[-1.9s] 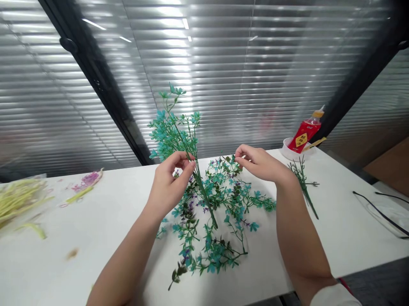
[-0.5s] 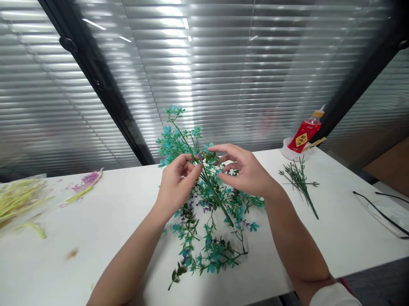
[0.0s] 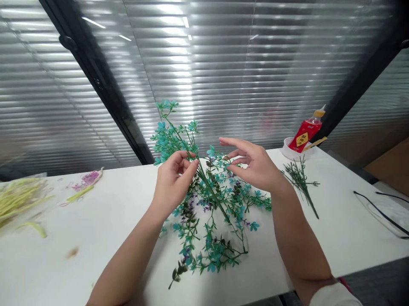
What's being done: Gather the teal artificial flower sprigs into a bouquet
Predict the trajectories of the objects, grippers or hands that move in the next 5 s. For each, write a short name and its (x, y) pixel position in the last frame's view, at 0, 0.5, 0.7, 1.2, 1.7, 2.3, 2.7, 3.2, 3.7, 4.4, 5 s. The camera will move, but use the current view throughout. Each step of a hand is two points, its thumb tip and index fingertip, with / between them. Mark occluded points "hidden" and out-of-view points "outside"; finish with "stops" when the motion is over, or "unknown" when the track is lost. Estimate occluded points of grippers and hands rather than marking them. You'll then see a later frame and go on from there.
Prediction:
teal flower bouquet: (190, 155) (192, 155) (195, 157) (200, 160) (202, 162) (205, 162) (207, 161) (201, 159) (199, 155) stops
long teal flower sprig: (216, 157) (217, 158) (217, 160) (215, 164) (220, 166) (248, 138) (258, 128) (270, 135) (264, 158) (262, 147) (254, 133)
left hand: (198, 161)/(195, 161) (201, 162)/(199, 162) (204, 165)/(201, 163) (210, 169)/(205, 170) (204, 168)/(202, 172) (204, 172)/(205, 177) (207, 176)/(208, 181) (208, 177)/(210, 181) (213, 177)/(210, 177) (213, 178)/(210, 180) (212, 179)/(211, 182)
right hand: (232, 165)/(218, 140) (234, 167)/(224, 139) (233, 169)/(222, 141) (230, 171)/(217, 146) (230, 171)/(227, 142) (239, 150)/(244, 145) (233, 148)/(232, 145) (231, 152)/(230, 156) (227, 152)/(232, 151) (227, 150)/(231, 152) (225, 148)/(239, 152)

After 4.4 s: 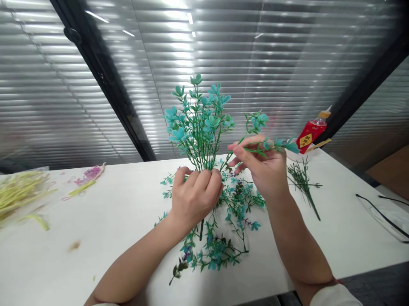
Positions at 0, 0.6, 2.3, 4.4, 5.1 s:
teal flower bouquet: (203, 153) (204, 153) (210, 161) (195, 153) (201, 158)
long teal flower sprig: (268, 146) (261, 132) (249, 134) hidden hidden
left hand: (217, 176)/(214, 178) (216, 177)/(214, 180) (218, 179)/(220, 187) (193, 164)/(194, 167) (202, 166)/(201, 171)
right hand: (233, 148)/(236, 151) (231, 146)/(244, 151) (221, 156)/(241, 146) unknown

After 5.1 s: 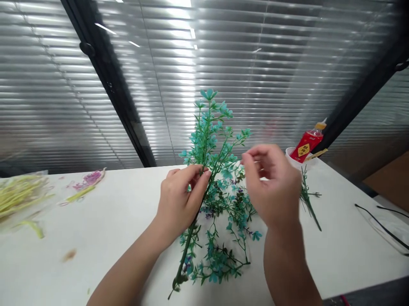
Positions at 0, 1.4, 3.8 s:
teal flower bouquet: (206, 166) (210, 163) (235, 176)
right hand: (244, 158)/(244, 158) (216, 154)/(216, 156) (229, 154)/(230, 153)

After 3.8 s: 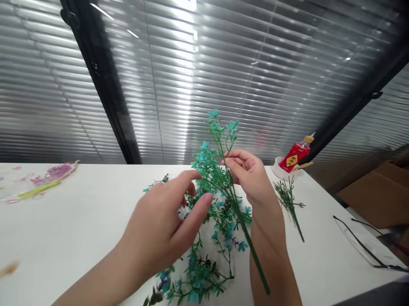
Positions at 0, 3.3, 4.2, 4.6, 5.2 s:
teal flower bouquet: (227, 183) (218, 179) (218, 178) (208, 181) (198, 169)
small teal flower sprig: (157, 183) (157, 183) (146, 173) (157, 179) (194, 197)
right hand: (222, 158)/(224, 158) (215, 166)/(217, 160) (213, 169)/(213, 161) (201, 170)/(210, 155) (200, 172)/(206, 149)

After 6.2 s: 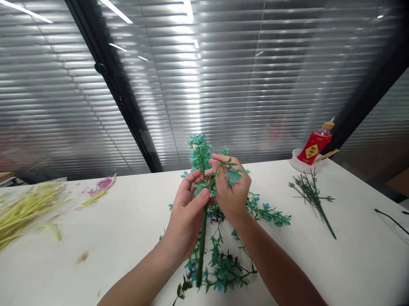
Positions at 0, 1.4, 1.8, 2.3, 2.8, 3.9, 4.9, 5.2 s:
small teal flower sprig: (227, 173) (230, 189) (231, 187) (230, 188) (229, 188) (229, 188) (228, 188) hidden
left hand: (208, 187)/(203, 172) (211, 214)/(215, 204) (211, 216)/(218, 206) (210, 216)/(218, 206) (210, 216)/(218, 207) (210, 215)/(216, 207) (209, 214)/(216, 208) (204, 208)/(208, 201)
right hand: (215, 164)/(211, 158) (221, 200)/(217, 199) (220, 199)/(222, 198) (220, 200)/(221, 199) (219, 202)/(221, 201) (218, 203)/(218, 205) stops

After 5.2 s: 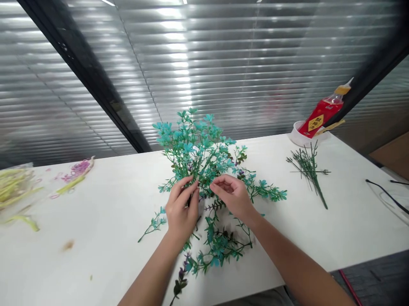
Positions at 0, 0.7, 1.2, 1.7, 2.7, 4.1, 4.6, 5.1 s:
teal flower bouquet: (193, 162) (159, 164) (162, 165) (179, 163) (175, 156) (185, 160) (197, 163) (203, 164)
dark-leaved purple flower sprig: (181, 280) (182, 265) (195, 216) (212, 184) hidden hidden hidden hidden
branching teal flower sprig: (220, 247) (224, 232) (215, 227) (219, 222) stops
slender teal flower sprig: hidden hidden hidden hidden hidden (237, 186) (250, 178) (248, 170)
left hand: (196, 190)/(199, 183) (163, 175)/(155, 173) (162, 172)/(161, 177) (178, 177)/(175, 179) (176, 177)/(174, 177) (184, 180)/(182, 186) (195, 187)/(195, 186) (202, 190)/(200, 189)
right hand: (210, 186)/(211, 189) (181, 255)/(190, 263) (193, 220)/(190, 216) (215, 182)/(213, 181) (224, 184)/(222, 187) (225, 185)/(222, 185) (228, 179)/(228, 181) (227, 179)/(225, 175)

